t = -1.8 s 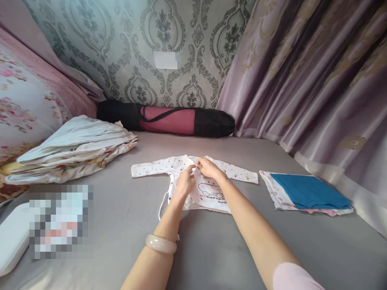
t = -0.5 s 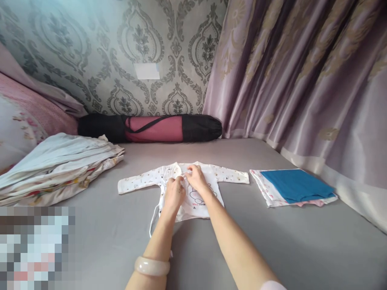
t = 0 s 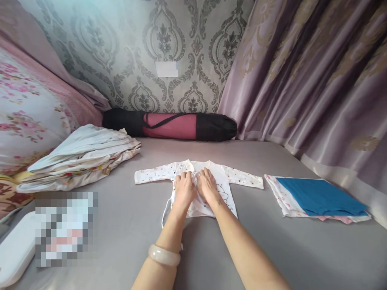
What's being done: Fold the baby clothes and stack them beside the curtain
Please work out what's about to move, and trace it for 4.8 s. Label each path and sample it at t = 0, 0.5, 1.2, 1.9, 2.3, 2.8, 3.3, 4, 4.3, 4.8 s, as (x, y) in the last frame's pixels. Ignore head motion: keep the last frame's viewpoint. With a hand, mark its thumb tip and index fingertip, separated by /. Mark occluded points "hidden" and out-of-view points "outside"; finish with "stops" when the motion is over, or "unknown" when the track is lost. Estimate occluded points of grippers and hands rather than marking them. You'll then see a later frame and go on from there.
left hand: (190, 185)/(193, 177) (192, 185)/(195, 182) (192, 184)/(194, 183) (190, 184)/(191, 182) (189, 184)/(190, 180) (192, 195)/(196, 195) (196, 209)/(198, 209) (195, 211)/(195, 213) (204, 202)/(199, 188) (185, 202)/(182, 191)
right hand: (199, 177)/(199, 172) (202, 175)/(199, 172) (197, 167)/(194, 165) (204, 165)/(199, 162) (195, 179)/(196, 172) (212, 180)/(207, 174) (234, 205)/(233, 203) (234, 208)/(228, 203) (213, 195)/(216, 181) (206, 193)/(209, 181)

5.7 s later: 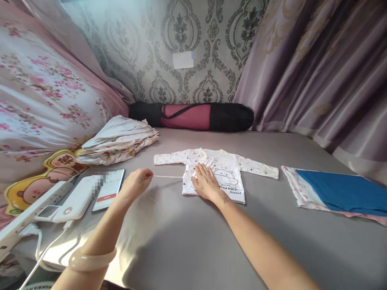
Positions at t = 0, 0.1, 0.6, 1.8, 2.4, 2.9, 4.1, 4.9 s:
left hand: (151, 176)/(153, 177) (155, 169)/(157, 171) (195, 171)/(200, 167) (216, 185)/(216, 190) (205, 191)/(205, 197) (189, 192)/(185, 190) (190, 190)/(192, 185) (179, 196)/(184, 194)
right hand: (193, 177)/(196, 167) (193, 176)/(195, 166) (205, 186)/(207, 184) (212, 177)/(211, 177) (207, 182)/(207, 185) (213, 180)/(213, 184) (241, 194)/(242, 190) (243, 204)/(236, 195)

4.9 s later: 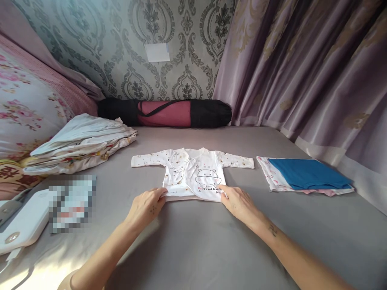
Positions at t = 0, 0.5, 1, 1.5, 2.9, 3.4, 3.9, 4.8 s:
left hand: (161, 197)/(166, 194) (174, 184)/(176, 182) (183, 187)/(181, 173) (188, 168)/(195, 160) (227, 166)/(218, 153) (224, 162)/(218, 151) (224, 167)/(220, 155) (221, 165)/(218, 152)
right hand: (224, 195)/(218, 188) (207, 179)/(205, 184) (187, 186)/(186, 173) (202, 166)/(195, 160) (256, 152)/(253, 154) (255, 151)/(252, 154) (253, 148)/(250, 153) (224, 140)/(222, 141)

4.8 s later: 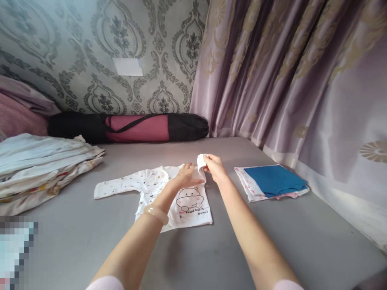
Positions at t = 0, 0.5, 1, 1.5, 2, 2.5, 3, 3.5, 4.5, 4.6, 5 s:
left hand: (201, 181)/(198, 167) (167, 183)/(166, 172) (168, 184)/(170, 177) (168, 183)/(169, 180) (158, 181)/(163, 175) (164, 175)/(167, 172) (164, 182)/(168, 180) (138, 177)/(138, 175) unknown
right hand: (202, 156)/(200, 157) (173, 170)/(171, 166) (190, 169)/(192, 162) (185, 174)/(192, 166) (166, 180)/(167, 177) (172, 179)/(168, 179) (186, 176)/(191, 168) (156, 182)/(161, 171) (139, 182)/(146, 171) (138, 182)/(145, 171) (134, 186)/(143, 171)

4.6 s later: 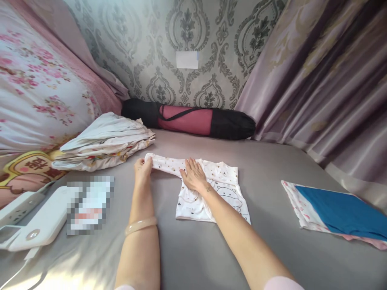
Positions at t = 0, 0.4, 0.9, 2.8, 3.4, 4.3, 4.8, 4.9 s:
right hand: (181, 169)/(187, 160) (177, 172)/(184, 160) (175, 173)/(180, 160) (218, 177)/(212, 170) (226, 173)/(222, 171) (204, 177)/(207, 167) (207, 174)/(209, 166) (211, 172)/(211, 165)

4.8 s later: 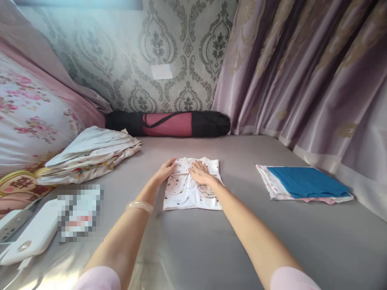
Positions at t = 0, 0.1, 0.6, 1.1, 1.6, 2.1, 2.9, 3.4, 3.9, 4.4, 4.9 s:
left hand: (178, 164)/(178, 161) (174, 162)/(175, 159) (188, 173)/(188, 166) (170, 164)/(172, 158) (181, 169)/(178, 162) (188, 168)/(187, 161) (190, 171)/(190, 163) (194, 186)/(195, 174) (189, 199)/(191, 185) (162, 213)/(170, 205) (162, 208)/(170, 205)
right hand: (190, 168)/(193, 162) (193, 166)/(194, 160) (198, 173)/(197, 165) (202, 164)/(202, 163) (205, 163)/(204, 162) (206, 164)/(205, 158) (204, 167)/(202, 161) (197, 183)/(194, 171) (202, 206)/(197, 191) (229, 220)/(217, 215) (232, 210)/(220, 211)

